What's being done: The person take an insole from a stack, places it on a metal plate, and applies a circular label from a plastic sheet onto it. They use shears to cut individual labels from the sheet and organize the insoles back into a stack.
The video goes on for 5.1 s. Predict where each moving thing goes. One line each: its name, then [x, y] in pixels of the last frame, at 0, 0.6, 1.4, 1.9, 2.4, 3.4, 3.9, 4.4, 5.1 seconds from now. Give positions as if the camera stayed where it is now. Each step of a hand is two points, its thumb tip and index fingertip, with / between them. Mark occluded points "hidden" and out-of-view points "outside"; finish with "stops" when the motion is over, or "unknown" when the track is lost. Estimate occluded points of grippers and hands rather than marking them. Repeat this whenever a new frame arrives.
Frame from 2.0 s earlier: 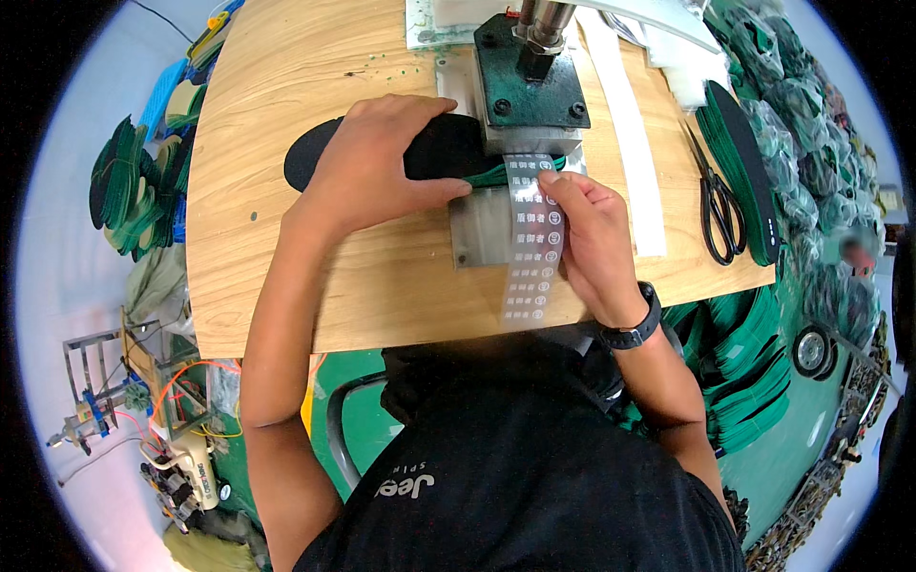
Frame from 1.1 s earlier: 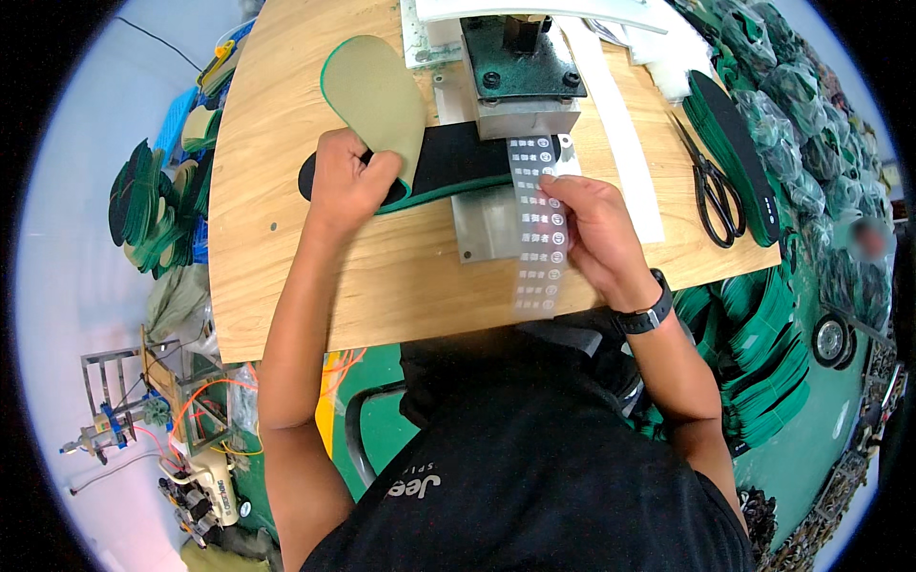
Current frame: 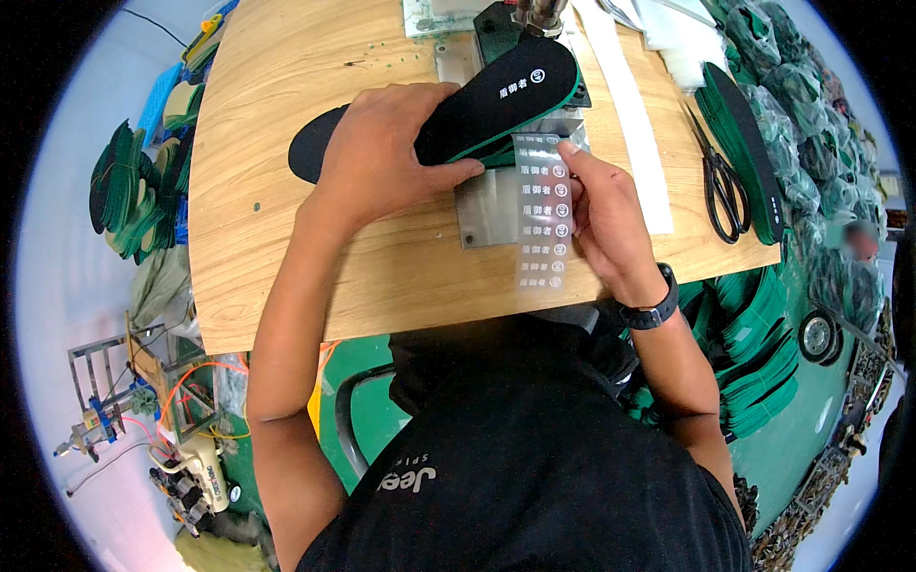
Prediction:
clear plastic label sheet: [544, 212] [579, 213] [545, 202] [539, 207] [549, 203] [578, 194] [544, 194] [540, 204] [587, 200]
left hand: [467, 161]/[453, 89] [396, 107]/[395, 88] [396, 113]/[394, 101] [460, 169]/[448, 99] [463, 162]/[433, 121] [409, 109]/[405, 113] [386, 102]/[385, 118] [442, 145]/[423, 119] [446, 147]/[426, 123]
right hand: [563, 149]/[550, 174] [610, 160]/[595, 167] [558, 159]/[553, 183] [562, 153]/[549, 187] [581, 147]/[565, 185] [614, 147]/[598, 157] [557, 151]/[559, 182] [550, 154]/[553, 182] [615, 164]/[599, 172]

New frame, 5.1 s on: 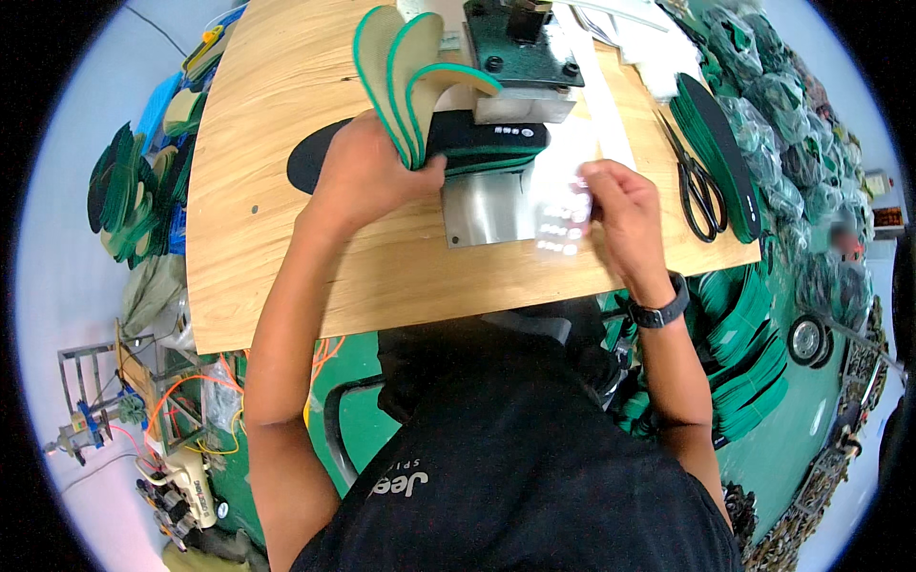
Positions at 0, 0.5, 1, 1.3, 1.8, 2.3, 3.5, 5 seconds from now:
black and green insole stack: [422, 137] [407, 148] [406, 149] [415, 145] [418, 144] [398, 148] stops
clear plastic label sheet: [564, 203] [518, 190] [521, 191] [521, 202] [569, 194] [514, 180] [525, 172] [537, 161]
left hand: [432, 155]/[414, 133] [373, 113]/[372, 125] [376, 122]/[371, 133] [437, 151]/[416, 125] [424, 144]/[409, 136] [374, 113]/[372, 121] [390, 127]/[386, 112] [394, 135]/[383, 122]
right hand: [589, 168]/[574, 176] [526, 160]/[528, 186] [527, 161]/[532, 185] [526, 161]/[527, 187] [589, 158]/[574, 174] [526, 163]/[528, 192] [533, 165]/[526, 187] [546, 157]/[540, 182]

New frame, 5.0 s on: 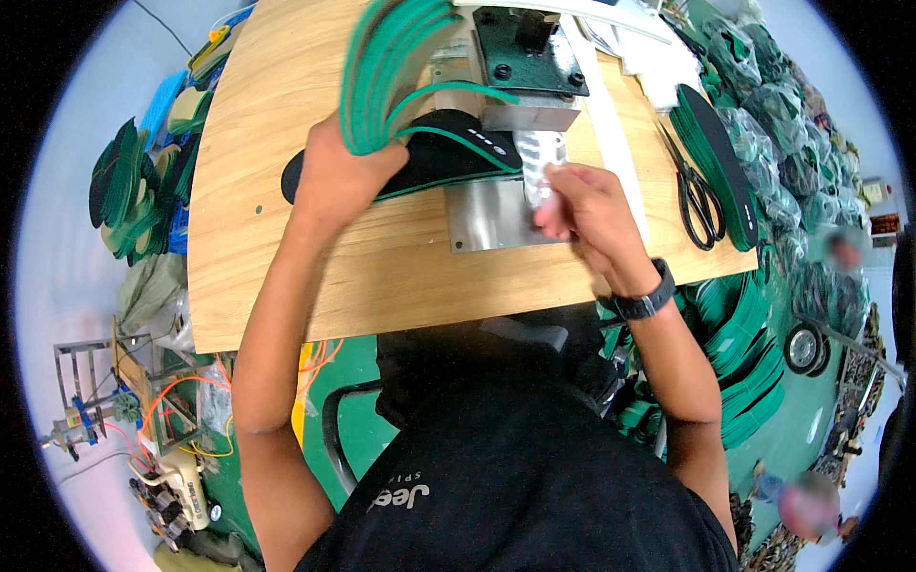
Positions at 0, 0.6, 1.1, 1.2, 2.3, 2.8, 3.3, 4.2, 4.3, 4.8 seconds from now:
black and green insole stack: [408, 150] [396, 151] [399, 151] [410, 152] [390, 147] [414, 144] [416, 152] [388, 157] [383, 154] [382, 154]
clear plastic label sheet: [541, 172] [508, 172] [509, 185] [510, 185] [501, 168] [502, 178] [551, 174] [507, 164] stops
left hand: [403, 141]/[392, 129] [371, 140]/[365, 130] [386, 147]/[363, 118] [408, 153]/[378, 108] [376, 139]/[366, 120] [411, 163]/[378, 104] [422, 188]/[403, 91] [373, 152]/[354, 90] [363, 145]/[343, 92] [357, 142]/[346, 107]
right hand: [550, 168]/[544, 192] [524, 175]/[527, 205] [524, 178]/[528, 207] [525, 178]/[528, 208] [518, 177]/[529, 205] [521, 179]/[526, 207] [567, 170]/[558, 189] [527, 167]/[527, 192] [523, 168]/[526, 195] [519, 171]/[529, 197]

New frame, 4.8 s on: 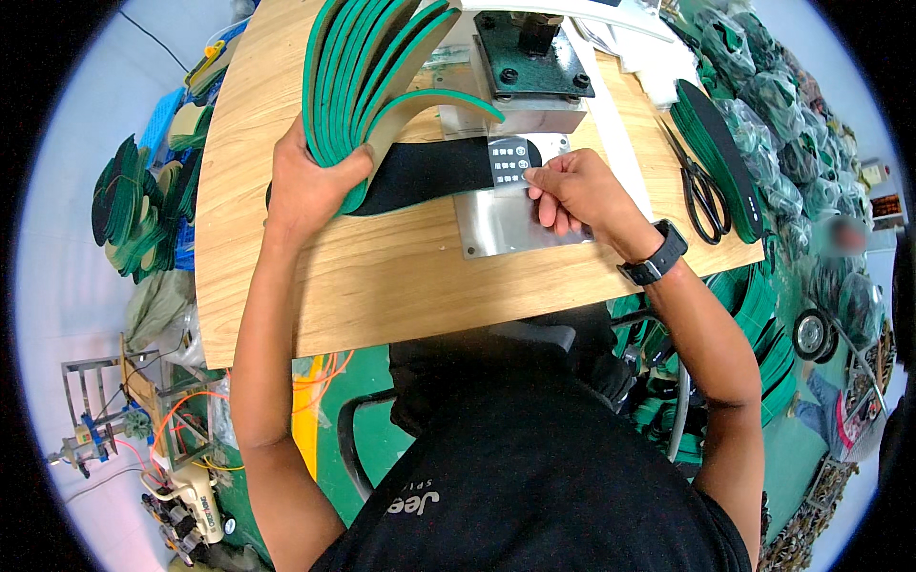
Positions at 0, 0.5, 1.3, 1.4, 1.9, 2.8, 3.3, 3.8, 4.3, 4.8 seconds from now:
black and green insole stack: [389, 160] [392, 159] [395, 162] [385, 167] [368, 197] [344, 215] [278, 282] [263, 229] [265, 244] [383, 462]
black and green insole stack: [721, 157] [721, 157] [721, 157] [721, 157] [720, 159] [851, 145] [307, 208] [315, 260] [317, 273] [524, 428]
clear plastic label sheet: [510, 163] [509, 164] [507, 165] [543, 169] [574, 186] stops
left hand: [364, 150]/[351, 115] [367, 149]/[354, 123] [373, 161]/[356, 106] [369, 176]/[343, 118] [357, 220]/[335, 182] [262, 265]/[254, 208] [274, 285]/[260, 256] [288, 320]/[182, 245] [263, 313]/[214, 235] [441, 329]/[461, 301]
right hand: [526, 172]/[537, 198] [527, 175]/[538, 200] [530, 173]/[540, 199] [560, 178]/[566, 206] [739, 136]/[741, 142] [833, 180]/[815, 128] [267, 193]/[266, 193] [348, 278]/[280, 174] [338, 301]/[264, 212] [599, 501]/[408, 388]

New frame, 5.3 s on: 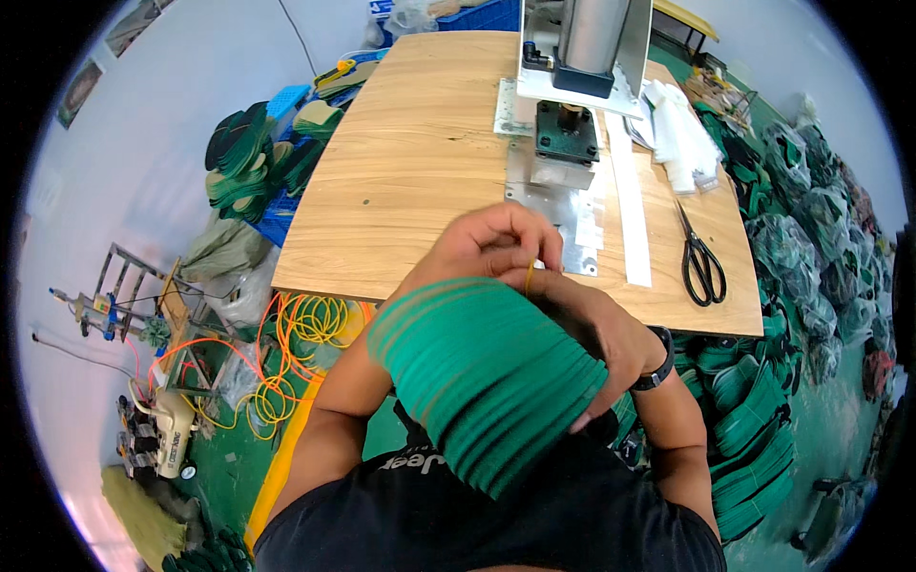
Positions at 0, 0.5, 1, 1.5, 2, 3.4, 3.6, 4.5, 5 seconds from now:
black and green insole stack: [451, 350] [621, 198] [670, 189] [724, 172] [679, 238] hidden hidden hidden hidden
black and green insole stack: [518, 412] [616, 257] [664, 266] [732, 248] [658, 224] hidden hidden hidden hidden
yellow rubber band: [530, 280] [589, 188] [671, 289] [696, 304] [633, 279] hidden hidden hidden hidden
rubber-banded insole stack: [316, 117] [316, 117] [316, 117] [316, 117] [316, 117] [316, 117] [316, 117] [308, 120] [300, 76]
black and green insole stack: hidden hidden hidden hidden hidden hidden hidden [331, 134] [325, 93]
left hand: [531, 259]/[526, 251] [511, 204]/[508, 207] [611, 337]/[605, 319] [637, 365]/[634, 309] [631, 282]/[607, 204] [276, 213]/[279, 220] [261, 175]/[266, 171] [323, 114]/[321, 126] [302, 85]/[294, 89]
right hand: [572, 434]/[502, 288] [624, 292]/[667, 202] [661, 288]/[709, 223] [721, 257]/[759, 235] [632, 350]/[673, 308] [708, 227]/[723, 183] [541, 315]/[533, 297] [511, 322]/[510, 310] [493, 291]/[487, 282]

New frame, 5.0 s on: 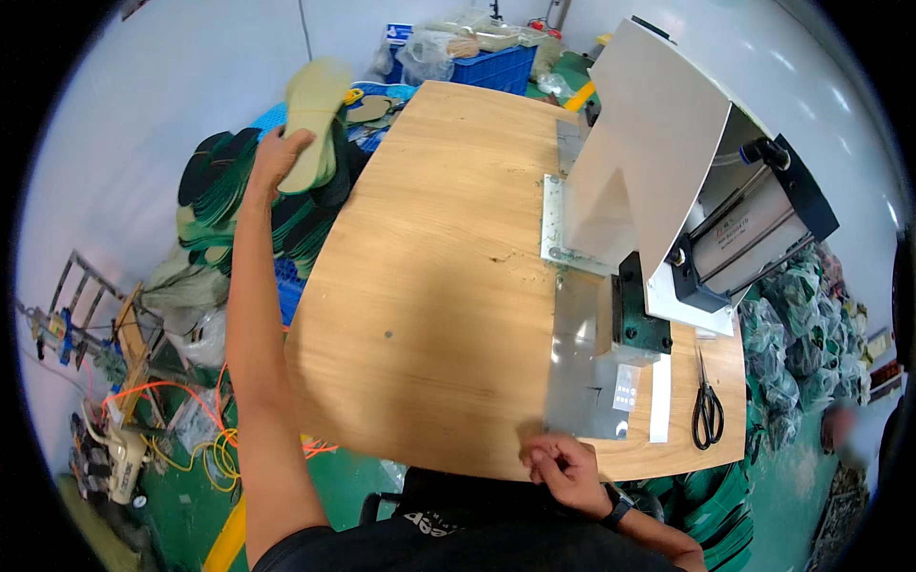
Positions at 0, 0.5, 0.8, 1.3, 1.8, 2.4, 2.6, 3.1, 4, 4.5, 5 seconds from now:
rubber-banded insole stack: [312, 122] [430, 358] [457, 404] [469, 409] [446, 403] [428, 240] [477, 298] stops
black and green insole stack: [338, 150] [475, 343] [501, 358] [501, 360] [490, 349] [538, 416] [549, 411] [550, 448] [537, 420] [534, 429] [533, 427]
left hand: [312, 136]/[299, 134] [430, 352]/[415, 316] [456, 383]/[399, 318] [484, 390]/[418, 307] [444, 394]/[442, 317] [423, 222]/[429, 187] [493, 355]/[526, 293] [483, 457]/[512, 411] [467, 440]/[474, 386] [471, 445]/[486, 379] [463, 440]/[465, 384]
right hand: [534, 458]/[528, 448] [470, 349]/[493, 292] [494, 413]/[510, 360] [488, 425]/[500, 363] [500, 402]/[522, 333] [556, 468]/[573, 402] [574, 463]/[584, 407] [604, 485]/[636, 411] [585, 457]/[607, 404] [590, 460]/[605, 410] [594, 460]/[615, 405]

